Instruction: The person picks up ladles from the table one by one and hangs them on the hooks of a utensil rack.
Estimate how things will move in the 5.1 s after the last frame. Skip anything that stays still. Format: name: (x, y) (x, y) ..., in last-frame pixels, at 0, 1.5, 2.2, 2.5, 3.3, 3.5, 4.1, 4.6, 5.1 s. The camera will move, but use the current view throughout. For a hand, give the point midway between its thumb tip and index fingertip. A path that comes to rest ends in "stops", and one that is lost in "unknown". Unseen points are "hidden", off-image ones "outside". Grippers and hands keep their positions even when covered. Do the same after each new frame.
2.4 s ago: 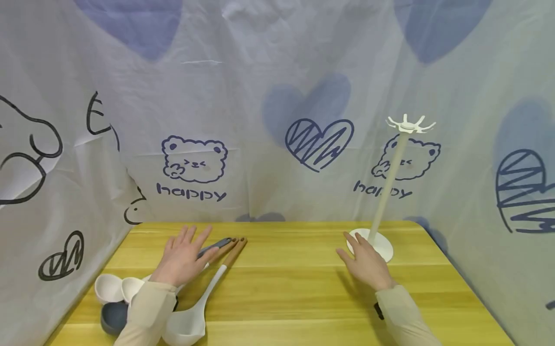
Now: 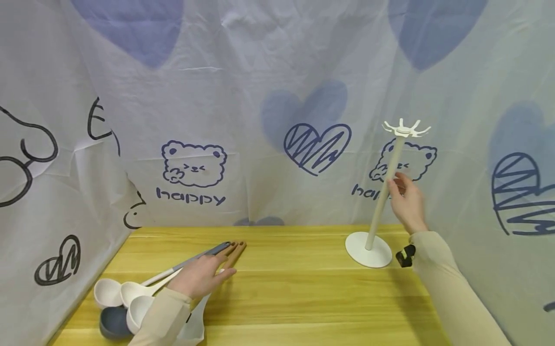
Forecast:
white utensil rack: (384, 194) (368, 197) (341, 206) (334, 207) (313, 213) (309, 214) (305, 217) (297, 219) (297, 219)
white ladle with wooden handle: (205, 300) (205, 300) (205, 300) (205, 300) (205, 300) (205, 300) (205, 300) (205, 300) (227, 266)
left hand: (235, 259) (241, 255) (239, 257) (231, 272) (228, 272) (228, 272) (229, 268) (233, 256) (229, 266)
right hand: (386, 175) (363, 181) (336, 187) (328, 190) (307, 197) (302, 198) (298, 201) (290, 204) (299, 187)

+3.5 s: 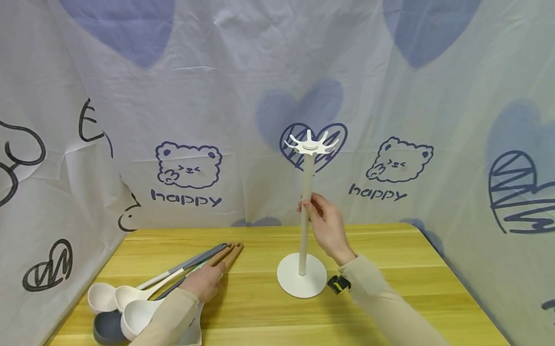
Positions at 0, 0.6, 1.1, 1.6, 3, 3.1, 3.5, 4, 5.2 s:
white utensil rack: (305, 215) (301, 218) (293, 220) stops
white ladle with wooden handle: (224, 268) (224, 268) (224, 268) (223, 268) (224, 258) (225, 254) (225, 244) (229, 249) (226, 221)
left hand: (225, 274) (225, 270) (229, 258) (225, 268) (232, 246) (232, 242) (233, 233) (239, 233) (235, 207)
right hand: (298, 199) (294, 202) (286, 205) (295, 187) (304, 194) (304, 195) (305, 196) (307, 196) (312, 152)

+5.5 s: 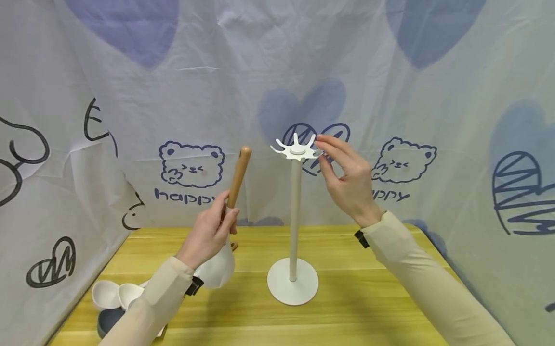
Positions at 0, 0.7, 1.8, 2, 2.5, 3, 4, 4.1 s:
white ladle with wooden handle: (228, 214) (238, 205) (251, 200) (252, 200) (257, 203) (263, 205) (268, 207) (268, 207)
left hand: (239, 201) (248, 194) (259, 191) (260, 192) (265, 196) (270, 197) (274, 200) (275, 199)

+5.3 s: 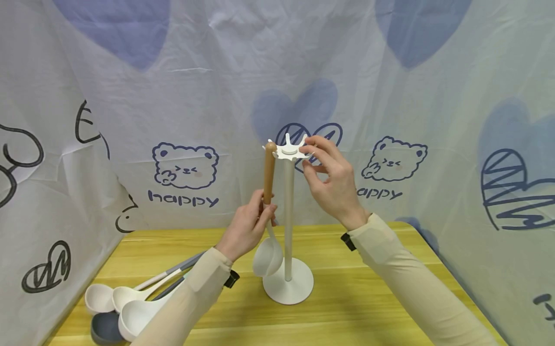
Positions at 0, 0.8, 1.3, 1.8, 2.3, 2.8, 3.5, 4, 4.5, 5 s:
white ladle with wooden handle: (166, 298) (166, 298) (166, 298) (166, 298) (166, 298) (166, 298) (166, 298) (183, 285) (185, 284) (197, 284)
left hand: (273, 201) (274, 201) (273, 202) (254, 207) (231, 229) (207, 250) (194, 274) (193, 276) (194, 277) (205, 277)

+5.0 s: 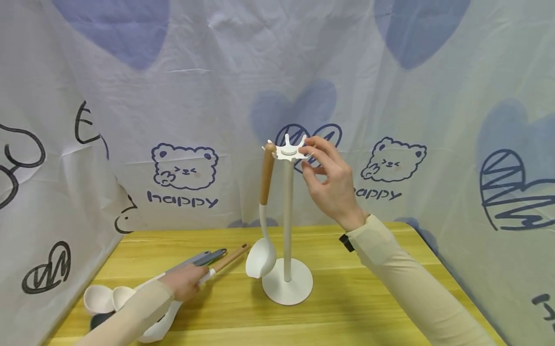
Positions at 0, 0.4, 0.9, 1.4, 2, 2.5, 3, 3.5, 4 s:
white ladle with wooden handle: (196, 284) (203, 277) (209, 260) (213, 244) (216, 224) (224, 201) (235, 191) (238, 186) (235, 182)
left hand: (204, 278) (211, 269) (216, 252) (223, 238) (224, 223) (232, 202) (242, 192) (245, 185) (244, 180)

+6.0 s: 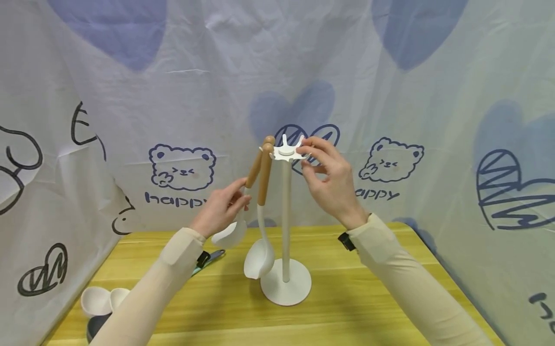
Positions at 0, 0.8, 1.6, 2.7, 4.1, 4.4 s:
white ladle with wooden handle: (246, 191) (256, 193) stops
cream ladle with gray handle: (119, 297) (119, 297) (119, 297) (119, 297) hidden (174, 276)
left hand: (253, 190) (261, 194) (239, 206) (185, 257) unknown

